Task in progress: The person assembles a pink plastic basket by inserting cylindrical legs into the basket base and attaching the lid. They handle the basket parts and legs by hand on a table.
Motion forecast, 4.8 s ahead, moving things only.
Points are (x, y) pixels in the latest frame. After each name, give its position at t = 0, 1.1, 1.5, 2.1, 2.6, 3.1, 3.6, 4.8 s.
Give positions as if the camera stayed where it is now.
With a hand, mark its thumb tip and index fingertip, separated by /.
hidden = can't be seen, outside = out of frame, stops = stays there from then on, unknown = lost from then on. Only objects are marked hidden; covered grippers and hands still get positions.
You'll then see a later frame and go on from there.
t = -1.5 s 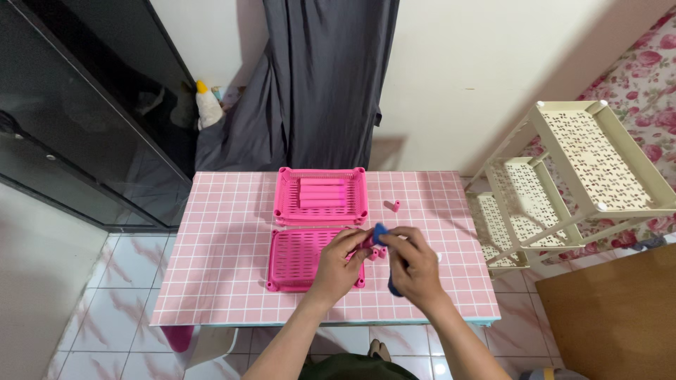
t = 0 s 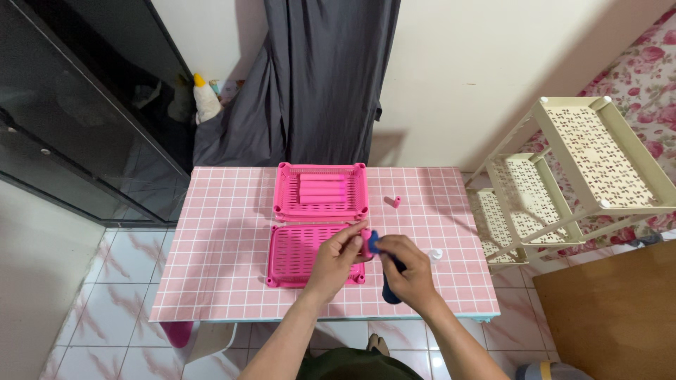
blue cloth: (388, 269) (389, 265) (396, 269) (423, 286) (424, 293) (424, 293) (428, 284) (457, 229)
short pink leg: (367, 243) (373, 246) (381, 243) (379, 266) stops
short pink leg: (397, 201) (397, 201) (397, 201) (397, 201) (397, 201) (397, 201) (397, 201) (411, 196)
left hand: (361, 238)/(368, 224) (368, 244)/(376, 225) (379, 246)/(383, 230) (379, 273)/(377, 261) (379, 272)/(376, 257) (381, 275)/(375, 256) (394, 250)/(386, 236) (410, 195)/(408, 185)
right hand: (384, 254)/(378, 244) (389, 251)/(386, 239) (395, 257)/(389, 245) (417, 268)/(414, 258) (416, 276)/(412, 266) (416, 276)/(412, 268) (420, 264)/(418, 255) (455, 214)/(454, 206)

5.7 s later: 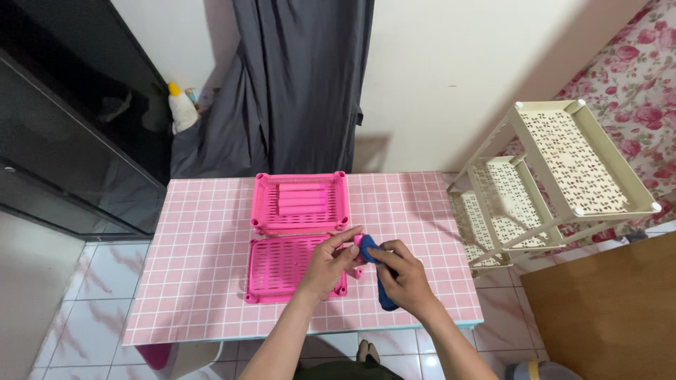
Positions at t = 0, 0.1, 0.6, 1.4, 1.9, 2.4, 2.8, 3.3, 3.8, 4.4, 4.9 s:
blue cloth: (381, 274) (380, 269) (366, 278) (362, 278) (358, 272) (362, 275) (364, 269) (360, 280) (365, 282) (380, 291) (397, 295)
short pink leg: (359, 245) (360, 257) (341, 255) (337, 254) (340, 259) (337, 260) (344, 263) (334, 257) (350, 261) (324, 269) (332, 273)
left hand: (356, 249)/(361, 229) (358, 255)/(363, 235) (338, 254)/(343, 237) (329, 251)/(340, 236) (337, 253)/(350, 245) (338, 261)/(348, 248) (340, 259)/(348, 248) (331, 251)/(339, 237) (343, 257)/(350, 244) (327, 275)/(326, 266) (336, 281)/(329, 268)
right hand: (379, 263)/(369, 249) (379, 259)/(372, 243) (362, 268)/(352, 253) (357, 270)/(346, 253) (360, 268)/(347, 250) (363, 267)/(349, 252) (365, 256)/(356, 242) (358, 274)/(343, 262) (363, 268)/(356, 253) (375, 287)/(380, 278) (356, 282)/(356, 273)

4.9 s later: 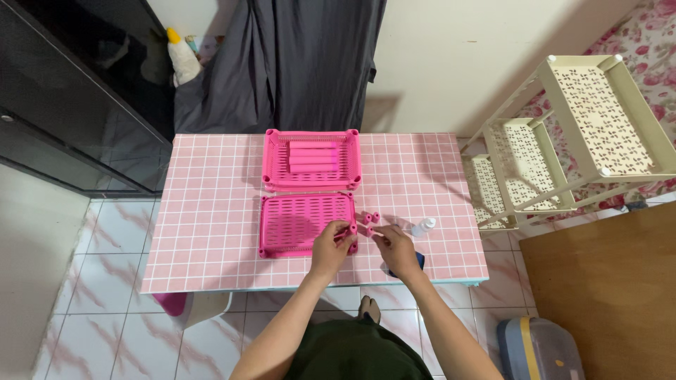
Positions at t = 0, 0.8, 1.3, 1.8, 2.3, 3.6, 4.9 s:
short pink leg: (352, 229) (326, 227) (274, 219) (254, 193) (258, 188) (260, 193) (260, 196)
left hand: (355, 237)/(348, 224) (325, 239)/(320, 222) (269, 228)/(268, 214) (252, 194)/(254, 186) (253, 192)/(258, 184) (256, 193)/(252, 185) (336, 246)/(336, 228)
right hand: (375, 239)/(375, 230) (336, 229)/(334, 218) (278, 223)/(277, 213) (276, 203)/(257, 187) (271, 197)/(261, 183) (280, 208)/(271, 187) (367, 240)/(368, 230)

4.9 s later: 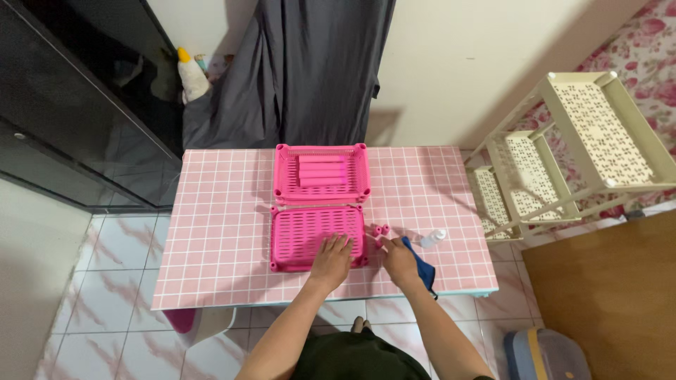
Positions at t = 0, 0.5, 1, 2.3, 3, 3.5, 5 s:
short pink leg: (379, 244) (378, 237) (369, 259) stops
short pink leg: (376, 230) (376, 230) (376, 230) (376, 230) (373, 225) (373, 217) (364, 203)
left hand: (351, 258)/(351, 240) (343, 256)/(350, 241) (341, 259)/(348, 244) (361, 259)/(350, 235) (362, 234)/(350, 216) (368, 229)/(360, 205) (348, 216)/(356, 198)
right hand: (381, 251)/(381, 241) (380, 243)/(381, 240) (369, 261)/(369, 253) (378, 248)/(371, 233) (384, 234)/(377, 229) (380, 221)/(381, 210) (367, 204)/(367, 199)

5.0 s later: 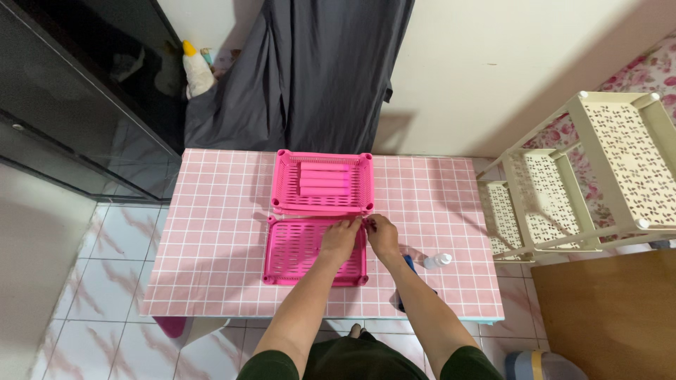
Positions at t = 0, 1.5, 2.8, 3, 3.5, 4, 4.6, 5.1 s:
short pink leg: hidden (385, 249) (135, 327) (121, 327) (101, 324) (90, 330) (95, 342) (95, 342)
left hand: (347, 236)/(357, 217) (356, 255)/(356, 235) (254, 289)/(256, 277) (252, 288)/(255, 278) (257, 276)/(258, 276) (261, 277)/(261, 277) (260, 292)/(261, 271) (254, 256)/(248, 238)
right hand: (368, 223)/(369, 218) (384, 247)/(387, 242) (266, 281)/(266, 273) (264, 281)/(261, 273) (266, 283)/(262, 270) (283, 282)/(282, 265) (361, 278)/(363, 274) (371, 265)/(376, 241)

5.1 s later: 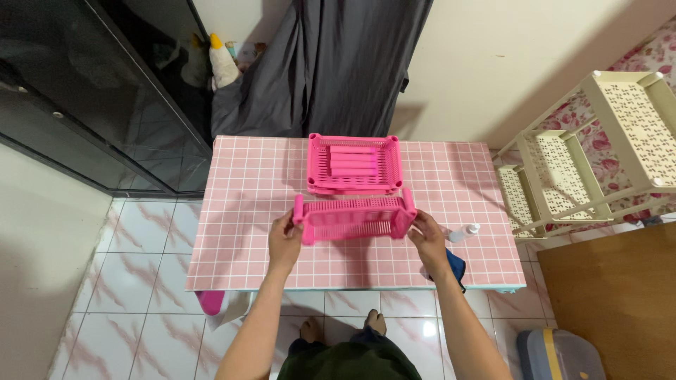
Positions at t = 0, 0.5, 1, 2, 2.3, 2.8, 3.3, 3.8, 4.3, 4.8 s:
pink plastic basket: (354, 218) (311, 228) (288, 227) (283, 223) stops
long pink tube: (353, 172) (353, 172) (353, 172) (353, 172) (353, 172) (353, 172) (353, 172) (348, 168) (344, 156) (343, 200)
left hand: (301, 225)/(295, 208) (257, 210)/(253, 198) (236, 213)/(234, 203) (264, 227)/(241, 204) (264, 227)/(242, 203) (272, 211)/(252, 190) (330, 169)/(327, 167) (335, 171)/(330, 168) (333, 153)/(325, 133) (336, 224)/(333, 212)
right hand: (409, 231)/(413, 210) (364, 217)/(364, 208) (334, 216)/(337, 208) (306, 227)/(326, 199) (309, 226)/(327, 200) (329, 199)/(339, 182) (365, 169)/(363, 169) (365, 171)/(363, 170) (356, 170)/(355, 155) (340, 212)/(342, 204)

